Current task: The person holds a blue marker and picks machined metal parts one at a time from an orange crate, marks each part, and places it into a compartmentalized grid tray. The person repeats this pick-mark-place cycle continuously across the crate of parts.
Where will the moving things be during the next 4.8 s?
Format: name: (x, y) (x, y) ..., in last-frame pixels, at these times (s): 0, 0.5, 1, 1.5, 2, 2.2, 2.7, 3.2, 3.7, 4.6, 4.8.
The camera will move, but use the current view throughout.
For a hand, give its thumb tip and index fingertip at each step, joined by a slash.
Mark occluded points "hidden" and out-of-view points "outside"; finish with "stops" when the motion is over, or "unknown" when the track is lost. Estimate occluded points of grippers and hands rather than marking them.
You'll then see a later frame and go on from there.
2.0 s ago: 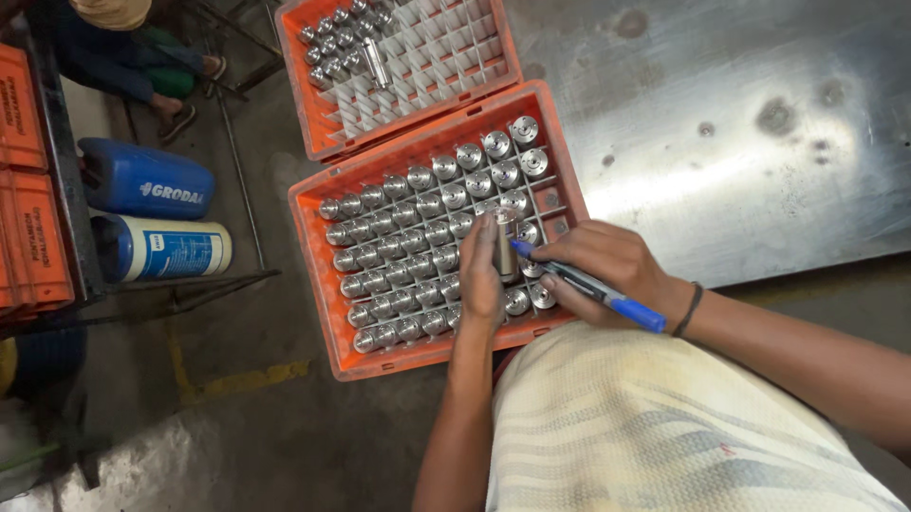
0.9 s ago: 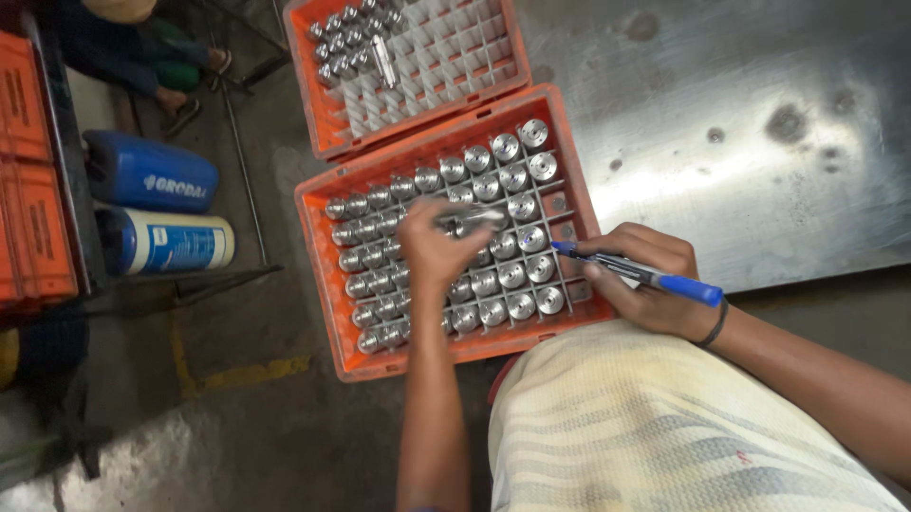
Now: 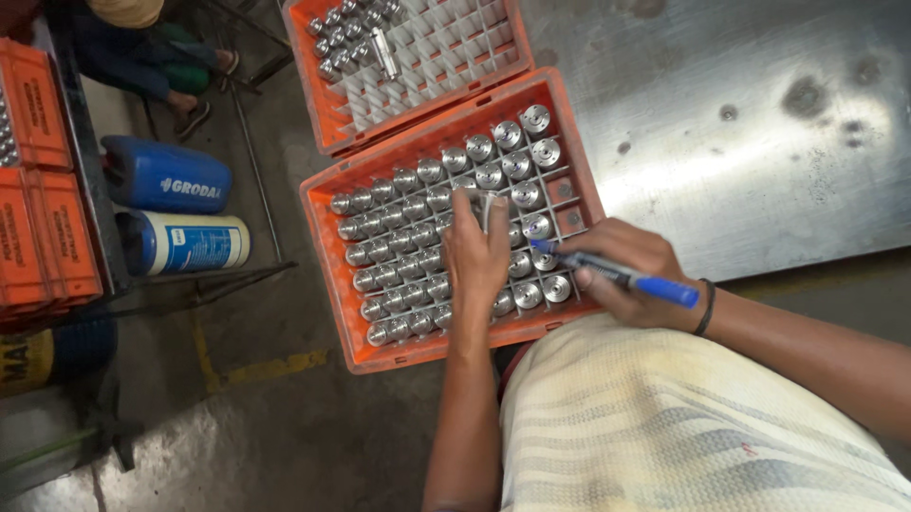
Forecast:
blue marker: (615, 272) (648, 252) (628, 266) (633, 261) (607, 280) (603, 267) (606, 274) (626, 247) (616, 268) (636, 243) (643, 233)
machined metal cylinder: (525, 195) (496, 196) (532, 224) (522, 195) stops
machined metal cylinder: (488, 176) (488, 176) (488, 176) (488, 176) (468, 190) (517, 216) (507, 212) hidden hidden hidden hidden
machined metal cylinder: (517, 165) (517, 165) (517, 165) (517, 165) (517, 165) (517, 165) (517, 165) (500, 166) (526, 209) (491, 154) hidden
left hand: (502, 208)/(493, 199) (529, 196)/(503, 176) (512, 188)/(537, 182) (529, 210)/(504, 183) (449, 172)/(466, 150) (493, 182)/(520, 167) (509, 183)/(511, 175) (519, 160)/(492, 145) (505, 169)/(533, 161) (515, 131)/(504, 132) (537, 152)/(515, 138)
right hand: (574, 265)/(566, 252) (608, 247)/(597, 226) (592, 260)/(579, 242) (598, 256)/(590, 232) (579, 273)/(567, 255) (573, 260)/(560, 235) (572, 269)/(562, 254) (592, 244)/(581, 221) (585, 263)/(571, 247) (603, 238)/(592, 214) (608, 227)/(597, 204)

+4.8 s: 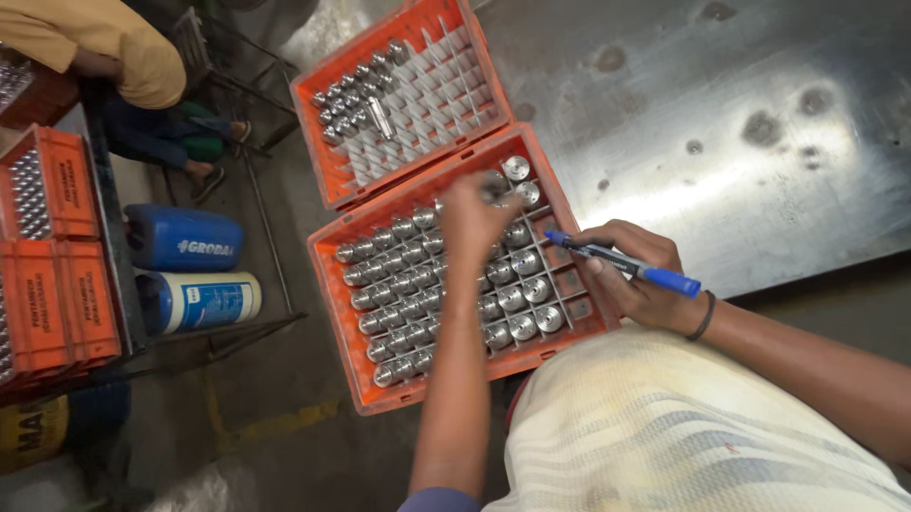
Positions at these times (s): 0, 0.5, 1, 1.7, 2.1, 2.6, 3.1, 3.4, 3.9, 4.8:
blue marker: (623, 263) (591, 293) (614, 277) (620, 265) (611, 266) (608, 291) (615, 269) (591, 298) (611, 276) (588, 307)
machined metal cylinder: (525, 195) (507, 213) (522, 239) (527, 195) stops
machined metal cylinder: (515, 168) (515, 168) (515, 168) (515, 167) (525, 224) (528, 225) (514, 165) stops
machined metal cylinder: (492, 182) (492, 182) (492, 182) (492, 182) (492, 182) (492, 182) (487, 183) (494, 219) (521, 236) (491, 180)
machined metal cylinder: (468, 195) (468, 195) (468, 195) (468, 195) (468, 195) (468, 195) (468, 195) (468, 195) (468, 195) (471, 218)
left hand: (522, 196)/(501, 185) (480, 177)/(512, 175) (522, 202)/(523, 203) (532, 170)/(504, 169) (502, 194)/(531, 193) (520, 200)/(529, 189) (502, 183)/(473, 171) (462, 187)/(497, 182) (519, 209)/(524, 199) (428, 191)/(474, 175)
right hand: (591, 260)/(578, 240) (570, 289)/(556, 271) (580, 275)/(570, 260) (588, 261)/(576, 241) (582, 263)/(570, 242) (576, 292)/(566, 273) (586, 267)/(578, 246) (567, 293)/(552, 277) (581, 275)/(569, 255) (567, 306)/(551, 287)

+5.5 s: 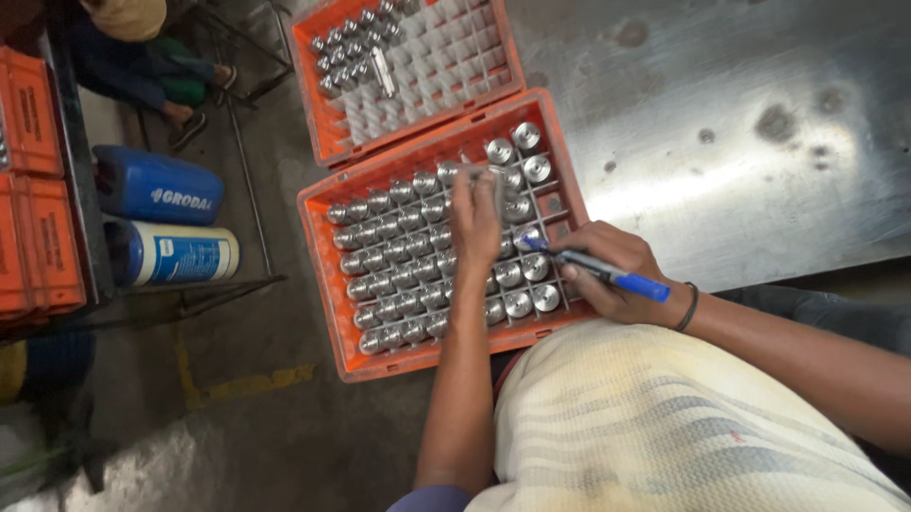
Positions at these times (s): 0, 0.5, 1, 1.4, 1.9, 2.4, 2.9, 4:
blue marker: (596, 267) (619, 243) (607, 287) (613, 262) (644, 238) (650, 234) (633, 241) (649, 254)
orange crate full of metal parts: (447, 238) (447, 238) (447, 238) (447, 238) (447, 238) (447, 238) (456, 243) (465, 246)
machined metal cylinder: (485, 192) (475, 157) stops
machined metal cylinder: (527, 239) (527, 239) (502, 216) (521, 224) (526, 238) (532, 231) (532, 231) (539, 234)
left hand: (489, 167)/(497, 165) (526, 224)/(505, 212) (467, 189)/(509, 182) (508, 186)/(528, 190) (539, 248)/(520, 219) (498, 229)/(424, 190) (453, 270)/(434, 254) (377, 294)/(348, 298)
right hand: (563, 263)/(556, 249) (587, 239)/(578, 220) (573, 281)/(564, 266) (578, 273)/(562, 253) (613, 233)/(598, 216) (624, 226)/(625, 192) (595, 248)/(620, 224) (609, 254)/(629, 241)

